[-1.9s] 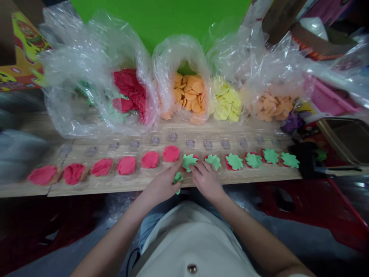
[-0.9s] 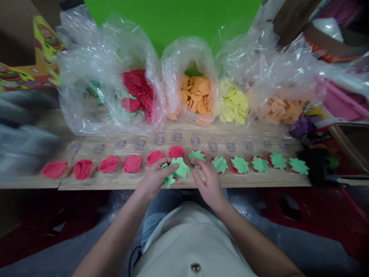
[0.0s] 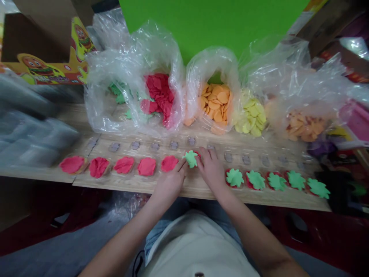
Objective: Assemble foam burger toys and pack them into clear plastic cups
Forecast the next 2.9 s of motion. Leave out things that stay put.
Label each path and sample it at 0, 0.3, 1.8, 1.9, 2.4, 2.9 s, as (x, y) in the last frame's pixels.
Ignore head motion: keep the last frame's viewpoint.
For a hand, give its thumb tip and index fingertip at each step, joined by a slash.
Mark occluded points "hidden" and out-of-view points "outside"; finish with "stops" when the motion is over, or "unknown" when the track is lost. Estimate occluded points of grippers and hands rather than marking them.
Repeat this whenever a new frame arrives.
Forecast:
green foam lettuce leaf: hidden hidden (169, 174) (163, 174) (157, 162) (161, 163)
left hand: (182, 176)/(189, 162) (182, 173)/(192, 159) (167, 160)/(173, 155) (167, 169)/(166, 156) (149, 167)/(153, 159) (161, 180)/(165, 165)
right hand: (199, 159)/(199, 150) (205, 171)/(200, 159) (180, 168)/(178, 158) (170, 168)/(169, 167) (164, 171)/(162, 169) (171, 172)/(168, 166)

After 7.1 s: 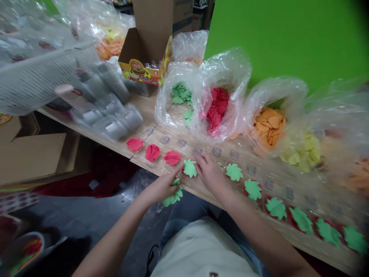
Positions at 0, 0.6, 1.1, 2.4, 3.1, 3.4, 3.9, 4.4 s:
green foam lettuce leaf: hidden (174, 172) (166, 160) hidden hidden hidden (169, 154) (169, 154)
green foam lettuce leaf: (172, 195) (168, 183) (147, 188) (124, 167) (125, 162) (125, 160) (126, 156) (129, 142)
left hand: (177, 188)/(184, 163) (172, 161)/(176, 161) (157, 171)/(157, 157) (128, 163)/(131, 156) (137, 171)/(147, 153) (134, 173)/(147, 158) (117, 149)/(126, 147) (126, 144)/(123, 142)
right hand: (197, 166)/(194, 159) (180, 172)/(178, 168) (169, 155)/(168, 154) (147, 151)/(148, 151) (157, 160)/(152, 152) (160, 155)/(154, 147) (124, 153)/(127, 155) (135, 141)/(129, 137)

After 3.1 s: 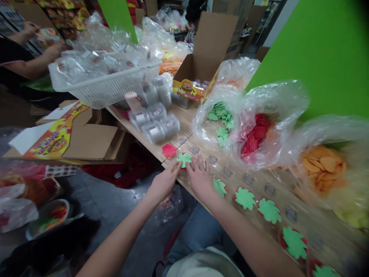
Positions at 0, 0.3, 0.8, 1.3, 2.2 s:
green foam lettuce leaf: (164, 166) (166, 164) (168, 161) (168, 148) (170, 149)
left hand: (171, 177)/(182, 162) (169, 178)/(182, 167) (164, 153)/(170, 153) (167, 149)/(164, 146) (168, 161)/(168, 147)
right hand: (191, 172)/(187, 162) (194, 168)/(189, 158) (168, 159)/(168, 160) (173, 148)/(169, 142) (174, 160)/(172, 153)

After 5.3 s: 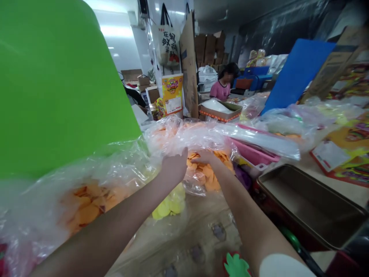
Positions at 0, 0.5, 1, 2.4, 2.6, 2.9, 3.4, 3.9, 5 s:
orange foam disc: hidden hidden hidden outside (277, 261) (263, 260) (273, 263) (270, 272) (241, 274)
left hand: (186, 166)/(186, 148) (194, 193)/(202, 175) (199, 200)/(214, 202) outside/(224, 269) outside outside outside outside outside
right hand: (193, 159)/(194, 154) (196, 157)/(200, 154) (213, 175)/(206, 177) outside outside/(281, 268) outside/(263, 271) outside outside (284, 270)/(280, 251)

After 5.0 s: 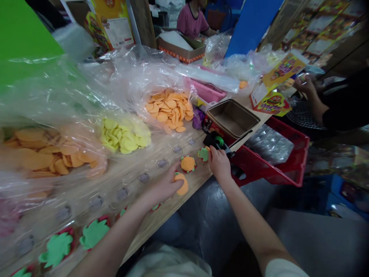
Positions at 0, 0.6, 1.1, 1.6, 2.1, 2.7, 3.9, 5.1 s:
orange foam disc: (181, 184) (183, 183) (184, 185) (188, 176) (173, 180) stops
orange foam disc: hidden hidden hidden (145, 184) (165, 211) (157, 198) stops
orange foam disc: hidden (171, 198) (162, 206) (130, 213) (147, 232) (115, 227) (129, 221) hidden
left hand: (182, 182)/(181, 165) (186, 179)/(187, 168) (179, 182)/(180, 178) (142, 185)/(141, 186) (159, 205)/(162, 191) (107, 208)/(117, 204) (100, 253)/(105, 233) unknown
right hand: (210, 154)/(210, 147) (208, 151)/(207, 147) (197, 171)/(193, 167) (187, 176)/(187, 175) (178, 196)/(171, 190) (158, 198)/(158, 196) (130, 223)/(127, 216) (160, 111)/(161, 103)

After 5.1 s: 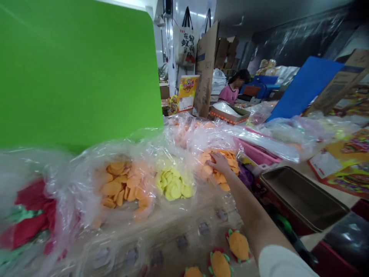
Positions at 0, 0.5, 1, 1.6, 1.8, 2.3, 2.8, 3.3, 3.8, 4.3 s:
bunch of orange foam discs: hidden hidden (220, 161) (235, 163) (228, 182) outside outside outside outside outside
right hand: (209, 162)/(210, 154) (207, 161)/(201, 155) (226, 160)/(227, 159) (238, 164)/(240, 159) (238, 184)/(241, 167) outside/(173, 262) outside outside outside outside

